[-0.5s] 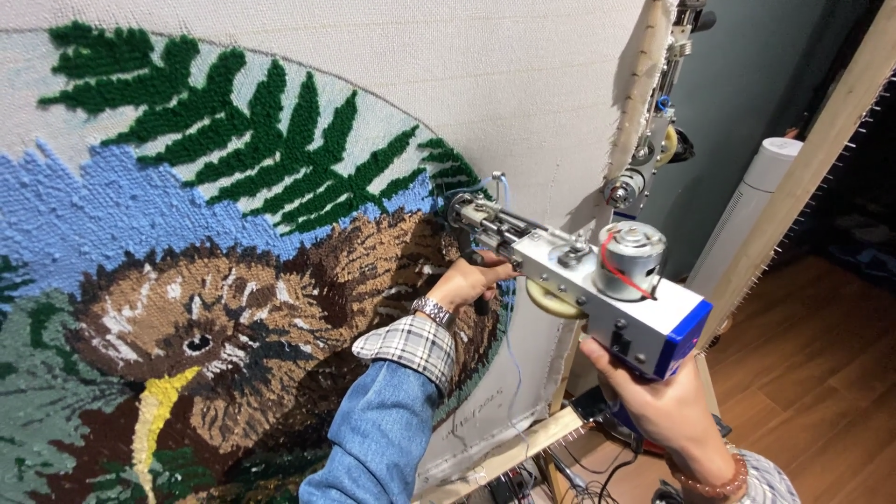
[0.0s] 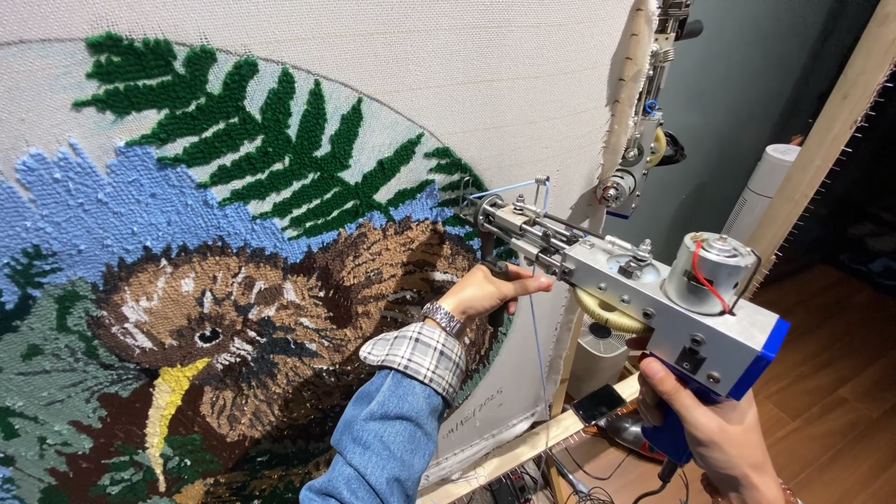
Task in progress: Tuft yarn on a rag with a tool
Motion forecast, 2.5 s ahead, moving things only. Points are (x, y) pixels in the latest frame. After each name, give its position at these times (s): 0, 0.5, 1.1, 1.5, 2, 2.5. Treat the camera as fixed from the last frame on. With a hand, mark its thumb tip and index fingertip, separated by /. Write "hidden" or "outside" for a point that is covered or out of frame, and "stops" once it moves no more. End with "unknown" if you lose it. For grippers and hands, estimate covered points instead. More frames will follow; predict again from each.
silver and blue tufting gun: (647, 297) (616, 298) (604, 291) (605, 294) (628, 296) (643, 302)
left hand: (547, 284)/(548, 288) (539, 295)/(534, 291) (527, 277)/(522, 276) (523, 271)/(518, 277) (533, 279)/(539, 288) (545, 290)/(547, 286)
right hand: (646, 362)/(653, 366) (621, 362)/(634, 335) (595, 354)/(608, 349) (594, 358)/(607, 351) (628, 361)/(636, 355) (640, 368)/(650, 356)

